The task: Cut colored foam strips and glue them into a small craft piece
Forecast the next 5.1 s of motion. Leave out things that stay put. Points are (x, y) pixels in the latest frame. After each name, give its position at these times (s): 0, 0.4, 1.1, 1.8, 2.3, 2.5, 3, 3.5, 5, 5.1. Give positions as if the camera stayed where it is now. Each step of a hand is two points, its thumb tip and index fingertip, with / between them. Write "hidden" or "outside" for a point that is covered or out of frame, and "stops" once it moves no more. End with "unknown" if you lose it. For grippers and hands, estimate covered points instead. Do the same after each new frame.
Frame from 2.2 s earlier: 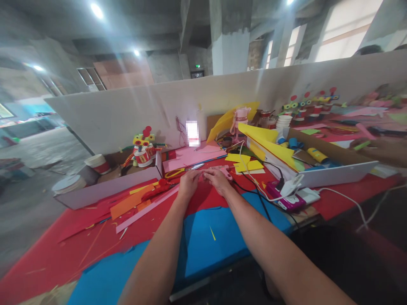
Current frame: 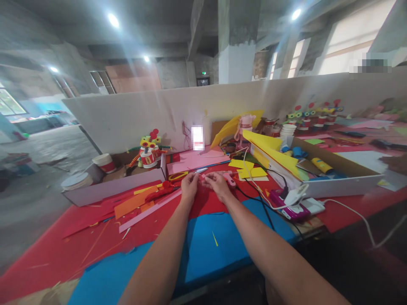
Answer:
pink hot glue gun: (228, 176) (228, 176) (228, 176) (228, 176) (228, 176) (228, 176) (228, 176) (222, 175) (214, 170) (214, 170)
left hand: (201, 174)/(200, 177) (207, 178)/(205, 177) (207, 179)/(205, 180) (205, 177)/(203, 180) (206, 180)/(204, 175) (207, 181)/(204, 177) (208, 181)/(205, 178) (203, 179)/(201, 176) (195, 177)/(194, 177) (195, 177)/(194, 177)
right hand: (203, 177)/(206, 177) (205, 177)/(206, 175) (205, 176)/(205, 176) (202, 179)/(201, 177) (205, 178)/(205, 176) (206, 178)/(208, 177) (205, 178)/(207, 177) (227, 172)/(226, 173) (213, 179)/(214, 175) (214, 179)/(214, 174)

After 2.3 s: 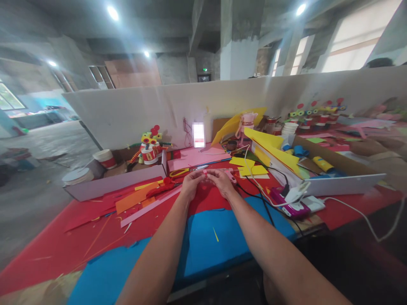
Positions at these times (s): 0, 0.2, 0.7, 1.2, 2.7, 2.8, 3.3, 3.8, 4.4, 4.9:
small red and pink striped foam strip: (205, 173) (205, 173) (205, 173) (202, 172) (196, 171) stops
pink hot glue gun: (230, 174) (230, 174) (230, 174) (223, 172) (215, 167) stops
left hand: (207, 177)/(205, 172) (208, 178)/(205, 174) (209, 178)/(206, 175) (204, 175)/(202, 173) (196, 174)/(195, 173) stops
right hand: (206, 175)/(206, 172) (207, 175)/(209, 173) (206, 175)/(208, 174) (228, 169)/(227, 170) (215, 176)/(215, 172) (215, 176)/(215, 171) (216, 176)/(216, 169) stops

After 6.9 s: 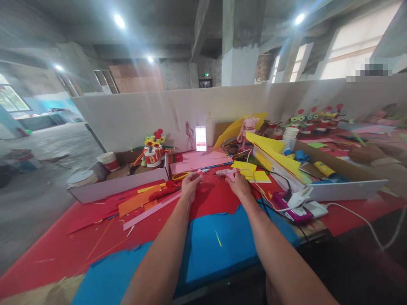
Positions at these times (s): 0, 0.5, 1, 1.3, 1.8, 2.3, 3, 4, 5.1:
small red and pink striped foam strip: (201, 173) (205, 176) (207, 175) stops
left hand: (204, 176)/(201, 174) (208, 179)/(205, 176) (209, 179)/(207, 178) (210, 180)/(208, 177) (210, 178)/(209, 176) (210, 179)/(211, 178) (210, 180)/(216, 180) (213, 181)/(213, 179) (211, 178)/(210, 179)
right hand: (227, 178)/(232, 175) (208, 179)/(210, 176) (210, 177)/(212, 175) (211, 178)/(213, 176) (209, 179)/(213, 178) (210, 179)/(215, 178) (213, 178)/(217, 179) (212, 178)/(213, 177) (212, 176)/(209, 176)

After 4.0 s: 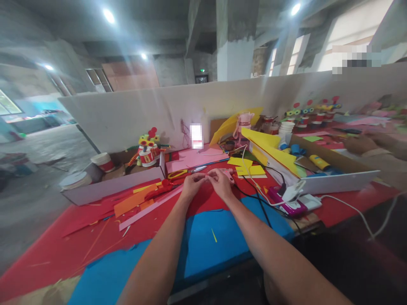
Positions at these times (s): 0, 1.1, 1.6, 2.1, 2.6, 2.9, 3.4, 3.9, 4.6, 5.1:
left hand: (208, 178)/(209, 177) (207, 176)/(206, 176) (205, 175)/(206, 176) (207, 177)/(206, 175) (207, 177)/(205, 174) (207, 178)/(203, 174) (201, 172)/(201, 172) (200, 172)/(198, 175) (208, 179)/(206, 174) (197, 171)/(196, 169)

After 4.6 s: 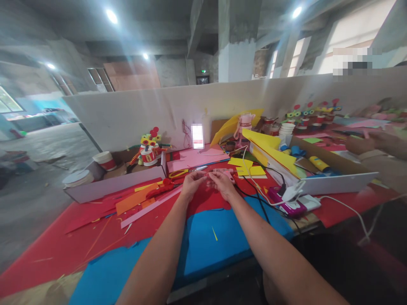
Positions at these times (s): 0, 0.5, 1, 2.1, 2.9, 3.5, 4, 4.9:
left hand: (209, 178)/(207, 174) (199, 171)/(197, 169) (203, 173)/(202, 174) (200, 172)/(199, 170) (205, 174)/(203, 174) (206, 174)/(203, 173) (205, 174)/(202, 173) (210, 179)/(208, 177)
right hand: (208, 172)/(208, 175) (213, 172)/(214, 169) (211, 173)/(210, 170) (216, 167)/(216, 170) (206, 176)/(207, 172) (207, 175)/(209, 171) (213, 171)/(214, 171) (209, 175)/(208, 174)

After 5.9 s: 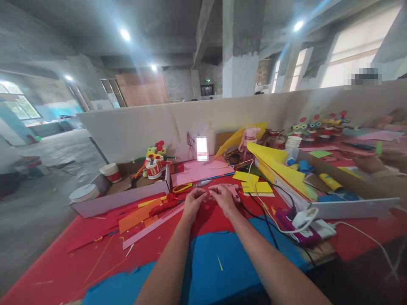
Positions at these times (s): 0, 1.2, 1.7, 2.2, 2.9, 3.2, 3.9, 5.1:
left hand: (208, 193)/(205, 194) (184, 182)/(186, 178) (190, 174)/(193, 171) (179, 182)/(181, 178) (187, 180)/(189, 180) (190, 186)/(194, 185) (194, 188)/(195, 187) (202, 153)/(201, 157)
right hand: (208, 190)/(208, 189) (211, 187)/(209, 187) (209, 189)/(205, 189) (210, 189)/(206, 188) (207, 189)/(204, 188) (204, 190)/(202, 191) (236, 193)/(232, 186) (198, 192)/(194, 189)

